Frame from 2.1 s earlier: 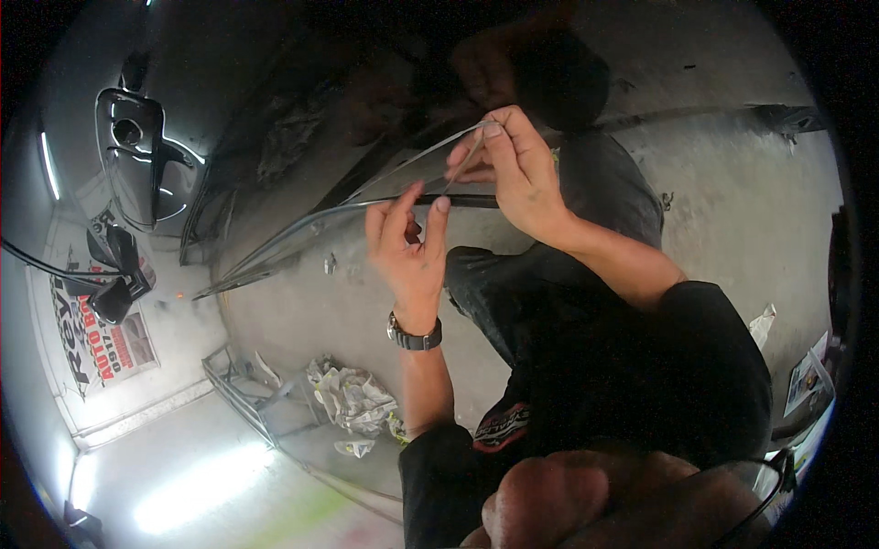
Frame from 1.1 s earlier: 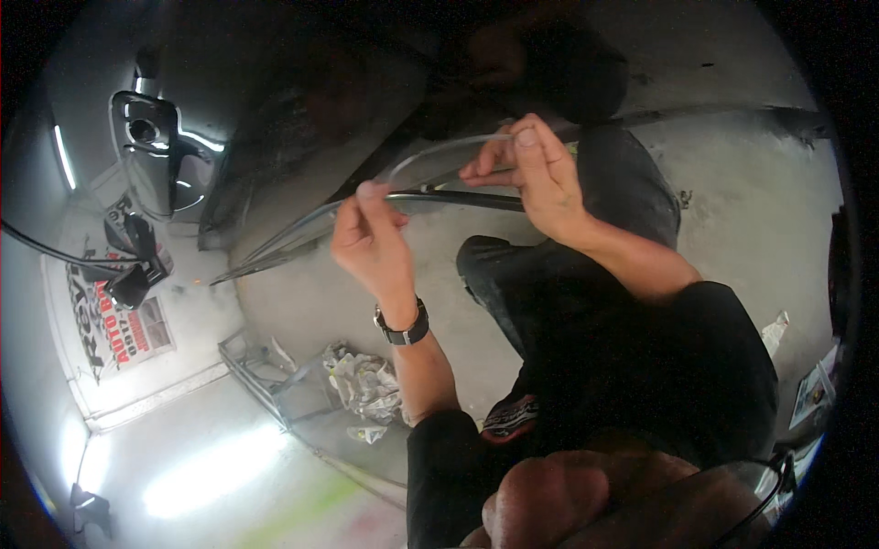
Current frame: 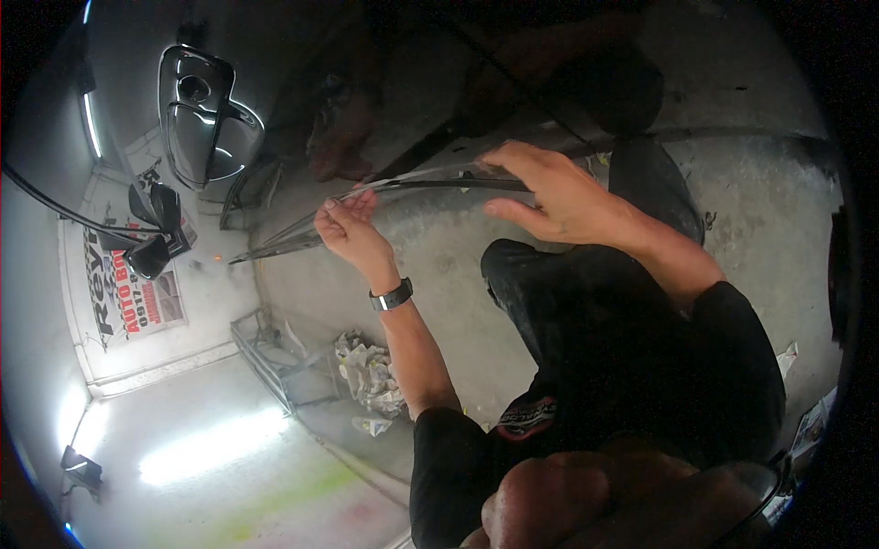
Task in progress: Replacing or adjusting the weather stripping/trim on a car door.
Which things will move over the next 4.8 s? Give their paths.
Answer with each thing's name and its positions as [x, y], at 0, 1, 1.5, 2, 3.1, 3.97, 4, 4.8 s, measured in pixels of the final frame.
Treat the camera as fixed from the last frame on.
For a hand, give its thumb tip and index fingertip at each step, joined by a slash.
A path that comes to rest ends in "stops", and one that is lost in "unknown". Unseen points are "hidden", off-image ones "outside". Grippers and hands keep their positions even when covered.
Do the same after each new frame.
long black door trim strip: [390, 185] [408, 182] [379, 187] [360, 198] [363, 194] [326, 217] [326, 218] [336, 212]
left hand: [330, 201]/[338, 198] [378, 190]/[380, 186] [485, 163]/[486, 163] [375, 225]/[374, 222] [485, 213]/[463, 194] [490, 210]/[470, 211] [490, 209]/[470, 212] [452, 212]/[412, 189]
right hand: [492, 213]/[489, 172] [494, 220]/[491, 193] [501, 218]/[499, 186] [500, 219]/[492, 190] [424, 162]/[412, 181] [355, 206]/[377, 196] [356, 208]/[380, 197] [417, 174]/[437, 179]

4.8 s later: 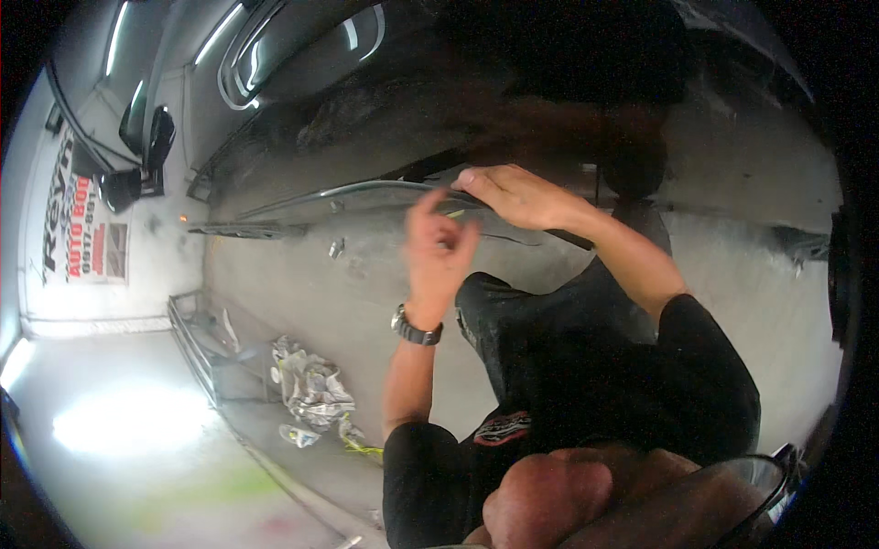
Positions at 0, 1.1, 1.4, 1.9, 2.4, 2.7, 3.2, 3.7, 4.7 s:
long black door trim strip: [378, 184] [390, 173] [385, 175] [395, 177] [385, 183] [399, 182] [428, 172] [474, 172] [436, 172]
left hand: [475, 222]/[444, 189] [399, 231]/[400, 185] [399, 221]/[405, 175] [420, 198]/[413, 197] [419, 184]/[418, 196] [418, 184]/[416, 196] [415, 179]/[417, 194] [484, 183]/[481, 194] [487, 179]/[485, 191]
right hand: [462, 175]/[466, 189] [459, 222]/[475, 212] [457, 221]/[470, 209] [479, 202]/[479, 201] [570, 322]/[542, 284] [551, 285]/[552, 271] [524, 194]/[537, 198] [558, 211]/[568, 215] [522, 189]/[537, 193]

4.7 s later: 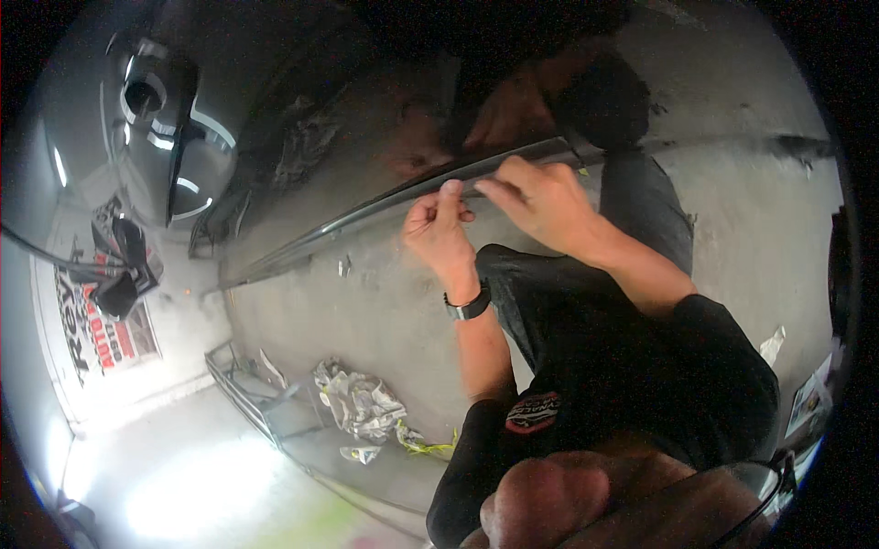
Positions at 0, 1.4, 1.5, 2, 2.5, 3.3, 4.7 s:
long black door trim strip: [385, 202] [348, 213] [350, 214] [378, 199] [375, 199] [378, 203] [356, 210]
left hand: [447, 184]/[449, 197] [395, 226]/[384, 229] [396, 210]/[380, 220] [392, 195]/[375, 217] [388, 193]/[377, 216] [437, 197]/[381, 204] [412, 204]/[362, 217]
right hand: [486, 188]/[505, 186] [502, 187]/[512, 189] [504, 185]/[515, 189] [462, 248]/[483, 230] [435, 254]/[454, 229] [507, 331]/[516, 301] [510, 264]/[523, 250]

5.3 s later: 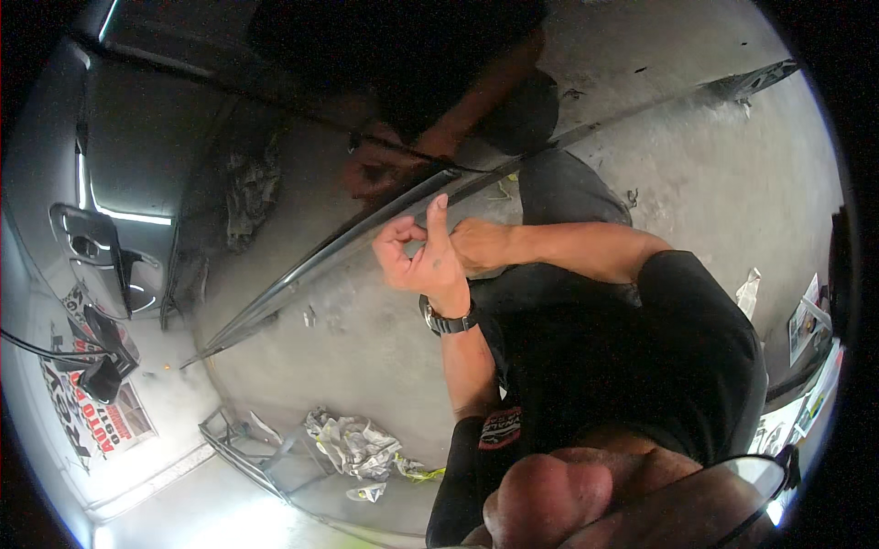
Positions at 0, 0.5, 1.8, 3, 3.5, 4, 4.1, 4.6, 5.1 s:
long black door trim strip: [336, 242] [336, 242] [259, 289] [263, 288] [265, 281] [271, 278] [268, 277] [275, 271] hidden
left hand: [440, 201]/[410, 221] [405, 203]/[399, 224] [473, 331]/[454, 325] [382, 237]/[384, 238] [391, 235]/[391, 232] [395, 230]/[407, 226] [392, 232]/[406, 226] [391, 231]/[402, 228] [400, 231]/[407, 227]
right hand: [455, 267]/[461, 260] [439, 274]/[449, 263] [478, 178]/[513, 187] [482, 180]/[523, 192] [489, 184]/[524, 191] [484, 193]/[506, 184] [483, 199]/[499, 180] [480, 196]/[497, 182] [472, 200]/[497, 186]

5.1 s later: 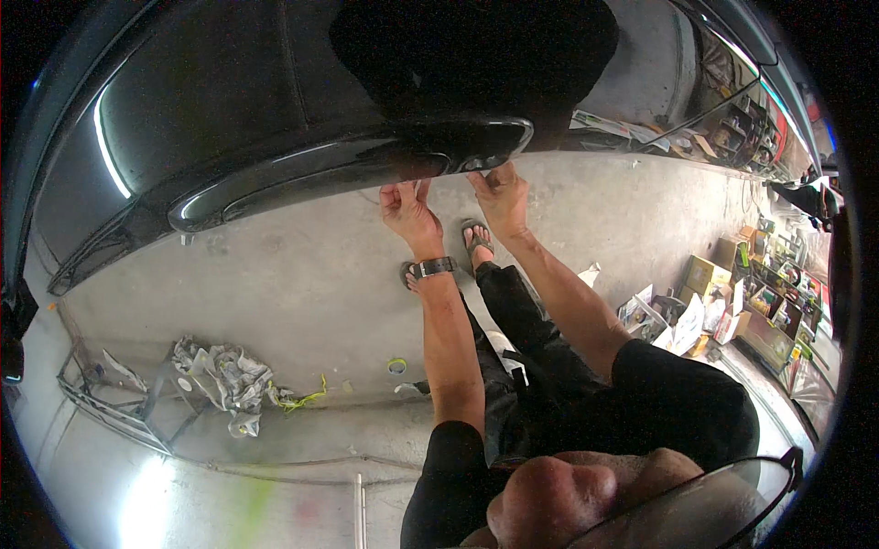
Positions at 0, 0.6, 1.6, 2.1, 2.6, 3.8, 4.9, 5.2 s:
long black door trim strip: hidden hidden [314, 196] [306, 196] [315, 193] [290, 196] [301, 185] [304, 183]
left hand: [399, 176]/[397, 173] [391, 178]/[388, 184] [393, 169]/[290, 190] [385, 170]/[283, 207] [382, 173]/[276, 200] [376, 166]/[277, 201] unknown
right hand: [465, 174]/[484, 171] [420, 198]/[434, 200] [407, 179]/[430, 184] [401, 175]/[419, 183] [397, 179]/[415, 187] [387, 236]/[405, 193] [407, 259]/[396, 212] [407, 256]/[399, 209]

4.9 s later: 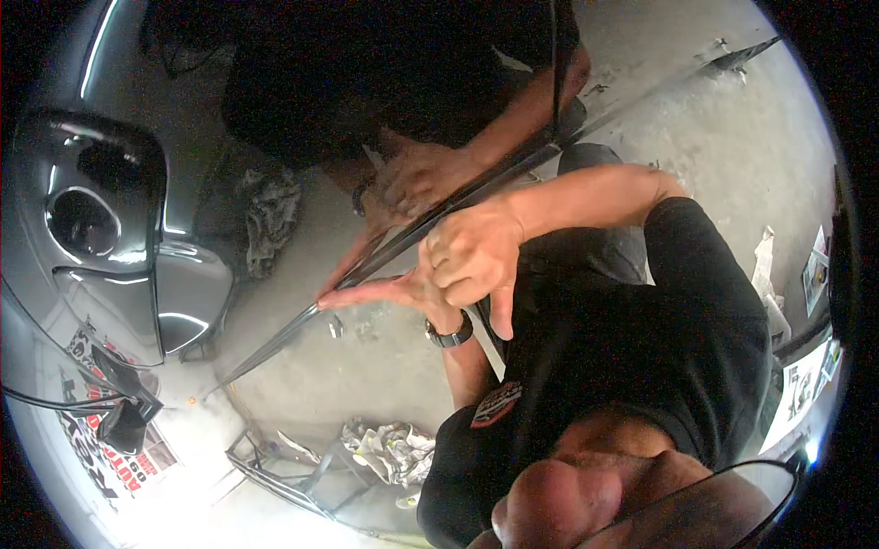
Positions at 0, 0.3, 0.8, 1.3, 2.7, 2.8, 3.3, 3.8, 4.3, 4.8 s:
long black door trim strip: [347, 285] [348, 281] [353, 282] [351, 283] [364, 275] [365, 274] [357, 280] [370, 283] [365, 287] [355, 285]
right hand: [513, 341]/[480, 279] [514, 335]/[481, 274] [522, 362]/[500, 307] [462, 308]/[476, 270] [536, 184]/[575, 140] [535, 183]/[576, 141] [527, 184]/[566, 145] [545, 176]/[580, 149] [547, 163]/[581, 152] [556, 154]/[586, 152]

